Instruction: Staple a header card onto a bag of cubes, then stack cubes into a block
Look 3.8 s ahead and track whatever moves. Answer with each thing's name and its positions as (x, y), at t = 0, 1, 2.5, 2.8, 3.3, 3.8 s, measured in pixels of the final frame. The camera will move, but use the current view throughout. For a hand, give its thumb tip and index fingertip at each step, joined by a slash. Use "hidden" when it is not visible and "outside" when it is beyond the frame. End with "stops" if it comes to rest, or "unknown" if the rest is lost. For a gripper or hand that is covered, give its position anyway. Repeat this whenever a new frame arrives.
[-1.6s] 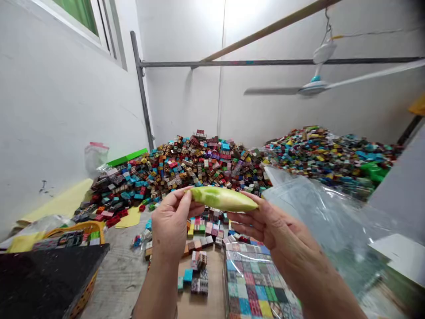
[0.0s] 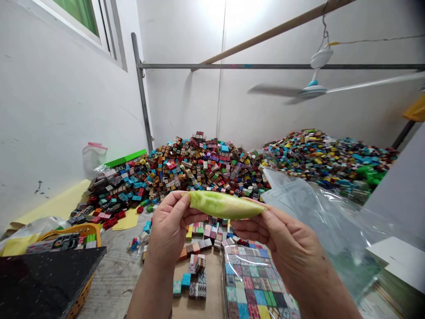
green melon slice: (224, 205) (230, 202) (220, 211) (222, 210) (239, 204) (227, 211)
left hand: (190, 195)/(190, 196) (200, 197)/(201, 195) (217, 209)/(219, 204) (227, 211)/(228, 209) (216, 203)/(216, 204) (198, 196)/(196, 200)
right hand: (260, 208)/(243, 205) (262, 202)/(247, 199) (221, 220)/(222, 201) (220, 223)/(227, 208) (237, 212)/(235, 205) (228, 225)/(226, 197)

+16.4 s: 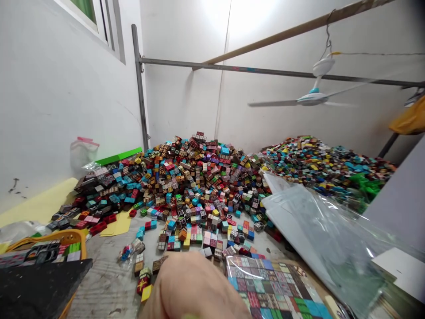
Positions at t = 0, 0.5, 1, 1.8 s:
green melon slice: hidden (276, 270) (248, 228) (241, 230)

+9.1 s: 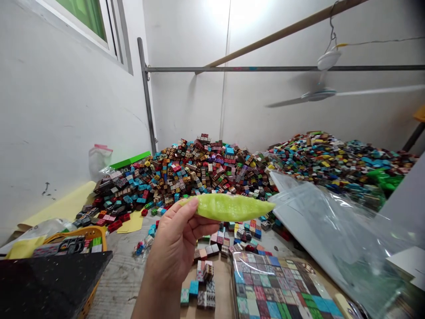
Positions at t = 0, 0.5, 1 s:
green melon slice: (232, 207) (228, 204) (226, 201)

